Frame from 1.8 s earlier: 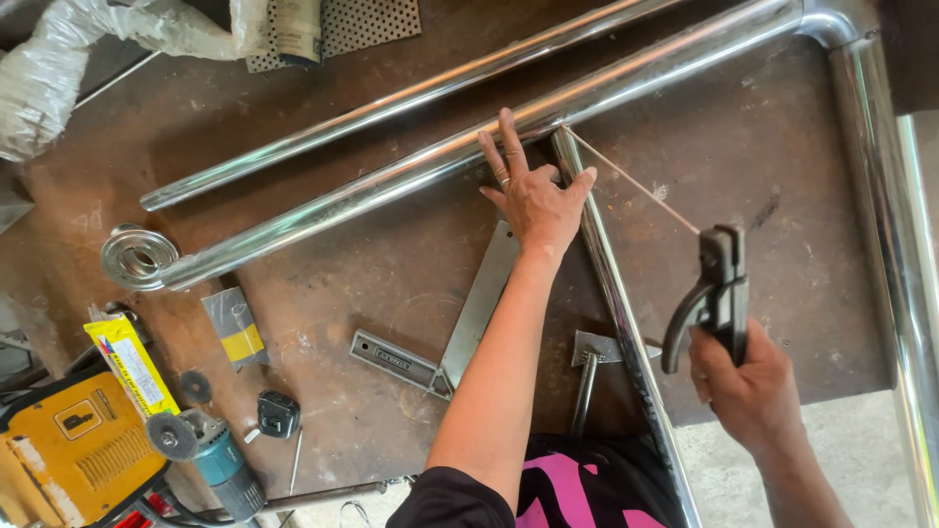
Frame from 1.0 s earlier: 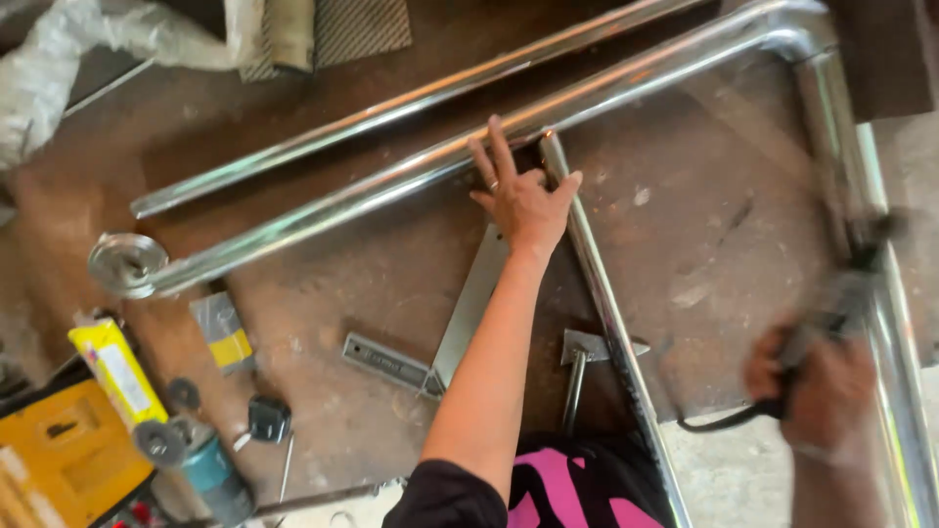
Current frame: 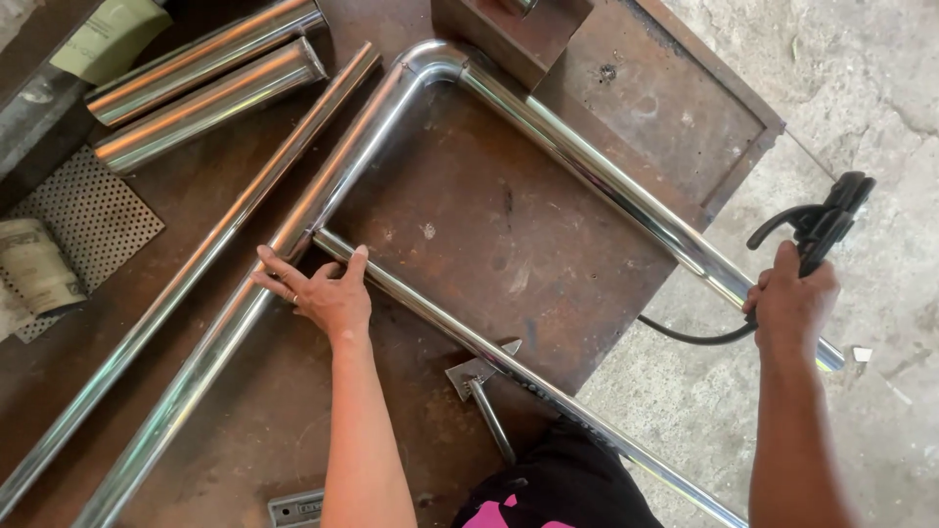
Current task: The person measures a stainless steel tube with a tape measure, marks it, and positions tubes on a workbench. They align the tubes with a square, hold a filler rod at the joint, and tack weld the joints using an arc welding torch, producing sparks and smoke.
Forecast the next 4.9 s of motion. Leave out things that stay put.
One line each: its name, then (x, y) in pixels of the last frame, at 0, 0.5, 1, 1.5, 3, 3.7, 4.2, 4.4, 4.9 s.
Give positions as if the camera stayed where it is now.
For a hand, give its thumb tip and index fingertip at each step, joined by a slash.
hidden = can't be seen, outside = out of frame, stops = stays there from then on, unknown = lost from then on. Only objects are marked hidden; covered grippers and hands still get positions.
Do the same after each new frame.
black welding electrode holder with rod: (823, 232) (831, 235) (829, 236) (830, 277) (847, 232) (850, 235) (836, 231) (834, 236) (844, 245)
right hand: (787, 244)/(785, 254) (789, 250)/(788, 257) (790, 249)/(785, 258) (844, 271)/(822, 271) (806, 240)/(799, 254) (807, 242)/(800, 257) (797, 240)/(792, 256) (803, 241)/(789, 259) (809, 251)/(797, 256)

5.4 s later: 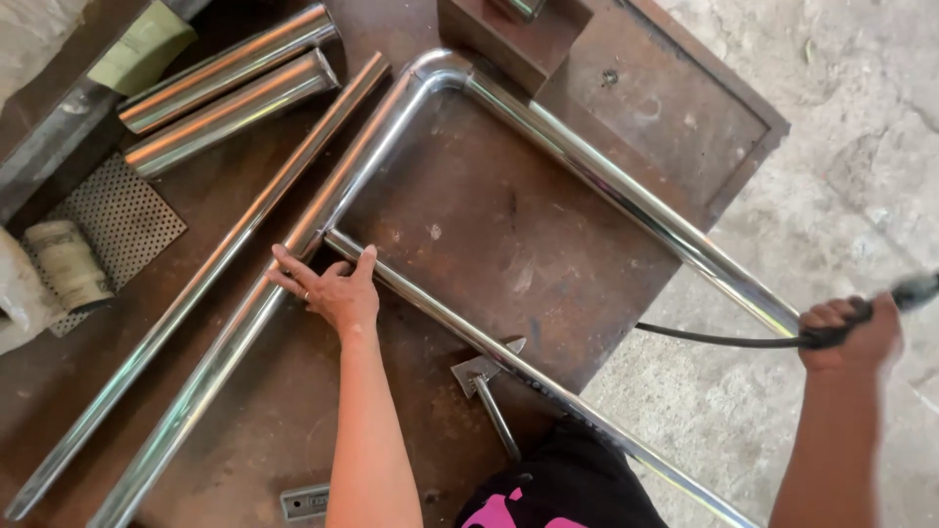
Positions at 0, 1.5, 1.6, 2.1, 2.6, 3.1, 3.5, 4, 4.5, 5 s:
black welding electrode holder with rod: (898, 298) (842, 219) (833, 225) (823, 227) (822, 228) (835, 272) (855, 240) (836, 235) (848, 229) (822, 228)
right hand: (880, 291)/(860, 303) (800, 231)/(799, 243) (794, 236)/(793, 248) (784, 238)/(782, 253) (780, 241)/(778, 253) (839, 266)/(823, 271) (814, 246)/(809, 256) (795, 246)/(792, 259) (804, 242)/(802, 254) (784, 244)/(781, 259)

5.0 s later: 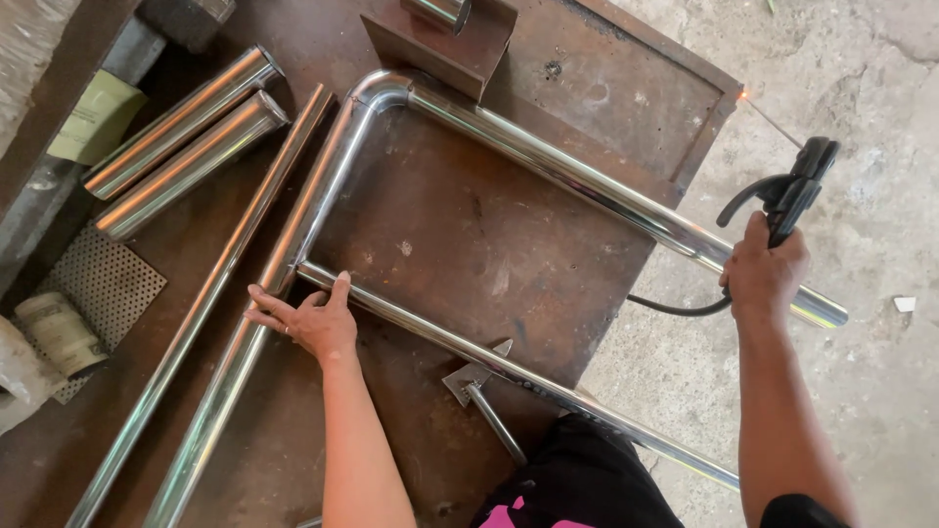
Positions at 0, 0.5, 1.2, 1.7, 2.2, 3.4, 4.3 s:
black welding electrode holder with rod: (792, 197) (780, 215) (849, 200) (809, 193) (791, 201) (779, 190) (449, 338)
left hand: (345, 278)/(332, 301) (344, 280)/(332, 302) (346, 275)/(328, 300) (344, 277)/(273, 293) (342, 274)/(288, 293) (338, 278)/(256, 291) (331, 293)/(332, 317)
right hand: (757, 217)/(756, 232) (770, 234)/(763, 253) (807, 226)/(801, 242) (781, 217)/(777, 235) (764, 229)/(764, 246) (751, 221)/(754, 239) (461, 369)/(473, 358)

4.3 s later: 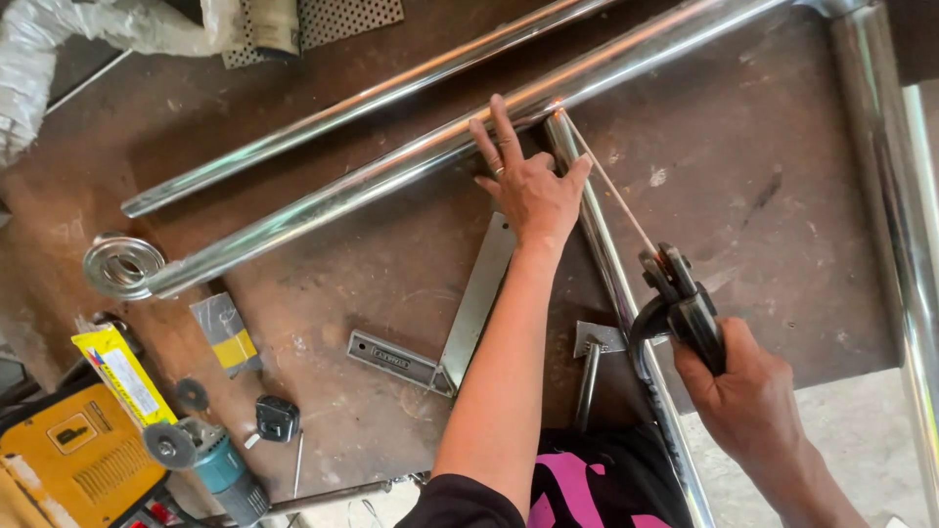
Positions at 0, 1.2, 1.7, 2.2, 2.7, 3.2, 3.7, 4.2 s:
black welding electrode holder with rod: (690, 311) (684, 308) (688, 310) (699, 309) (691, 310) (686, 305) (691, 306) (744, 316)
left hand: (588, 158)/(565, 181) (586, 164)/(568, 185) (567, 157)/(507, 115) (586, 162)/(563, 192) (583, 164)/(562, 192) (578, 164)/(566, 185) (585, 161)/(559, 187) (586, 162)/(560, 188)
right hand: (680, 350)/(698, 349) (678, 351)/(692, 341) (689, 348)/(692, 362) (682, 346)/(704, 355) (676, 348)/(692, 348) (671, 346)/(679, 337) (676, 346)/(695, 351) (716, 348)/(739, 366)

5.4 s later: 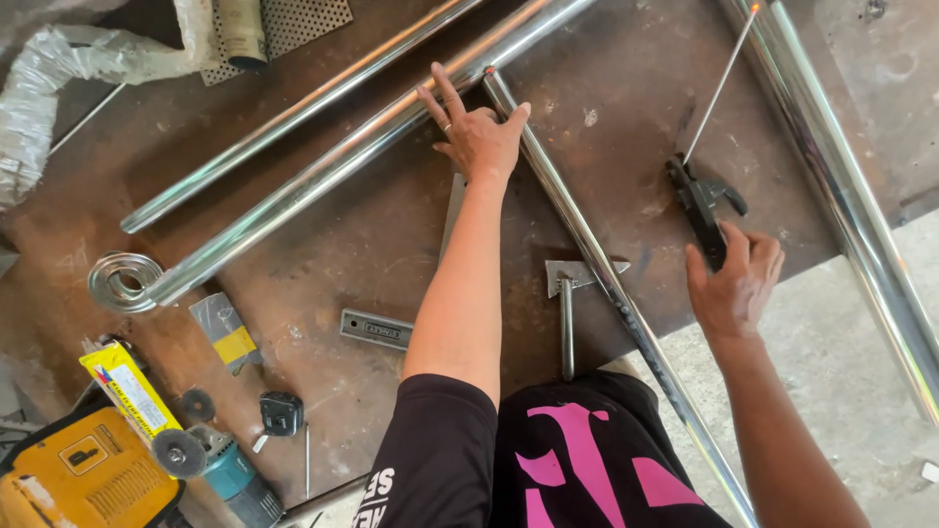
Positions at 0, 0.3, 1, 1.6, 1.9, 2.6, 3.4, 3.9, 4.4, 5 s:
black welding electrode holder with rod: (698, 210) (705, 236) stops
metal try square: (393, 333) (393, 333) (393, 333) (393, 333) (393, 333) (393, 333) (497, 335) (536, 291) (516, 255) (510, 181)
left hand: (527, 106)/(507, 135) (531, 109)/(506, 136) (396, 270)/(380, 258) (308, 348)/(305, 343) (279, 335)/(276, 331) (403, 372)/(407, 341) (396, 318)/(401, 319) (436, 255)/(431, 256) (476, 252)/(490, 280) (439, 171)/(454, 169)
right hand: (694, 245)/(723, 223) (680, 328)/(693, 319) (634, 357)/(663, 348) (673, 336)/(692, 329) (656, 341)/(673, 335) (604, 325)/(613, 316) (593, 301)/(552, 318) (582, 358)/(559, 327) (589, 344)/(571, 303) (617, 322)/(615, 307)

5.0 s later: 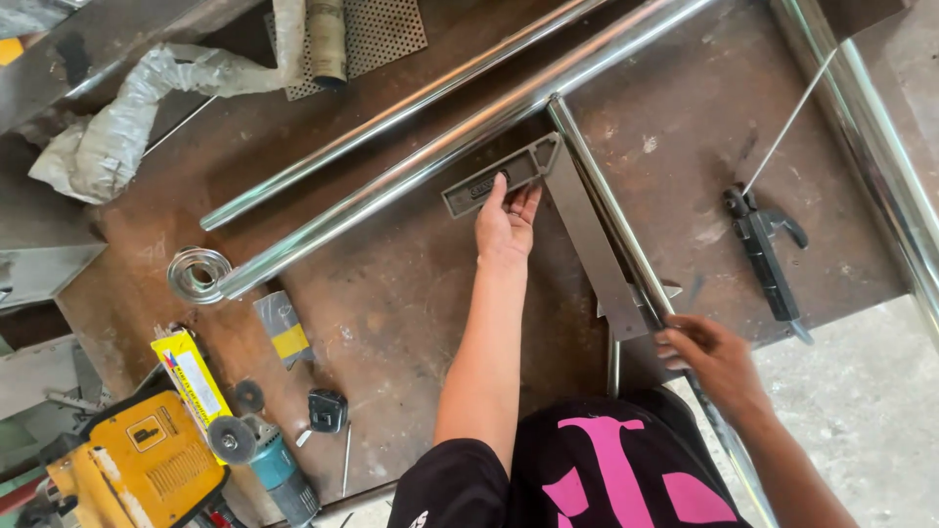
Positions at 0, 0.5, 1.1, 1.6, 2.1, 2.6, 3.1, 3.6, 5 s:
black welding electrode holder with rod: (759, 249) (759, 249) (759, 249) (759, 249) (759, 249) (759, 249) (759, 249) (759, 249) (659, 333)
metal try square: (568, 191) (562, 179) (564, 184) (565, 186) (563, 189) (567, 188) (569, 187) (570, 187) (505, 267)
left hand: (497, 180)/(510, 180) (494, 169)/(505, 171) (495, 168)/(507, 169) (494, 168)/(505, 171) (493, 172)/(502, 176) (497, 170)/(507, 174) (497, 171)/(507, 175) (499, 171)/(510, 175) (622, 259)/(614, 280)
right hand: (672, 338)/(668, 323) (763, 370)/(761, 366) (703, 395)/(715, 388) (686, 407)/(705, 408) (690, 410)/(703, 413) (696, 408)/(708, 412) (691, 409)/(711, 413) (688, 411)/(719, 403) (674, 373)/(676, 335)

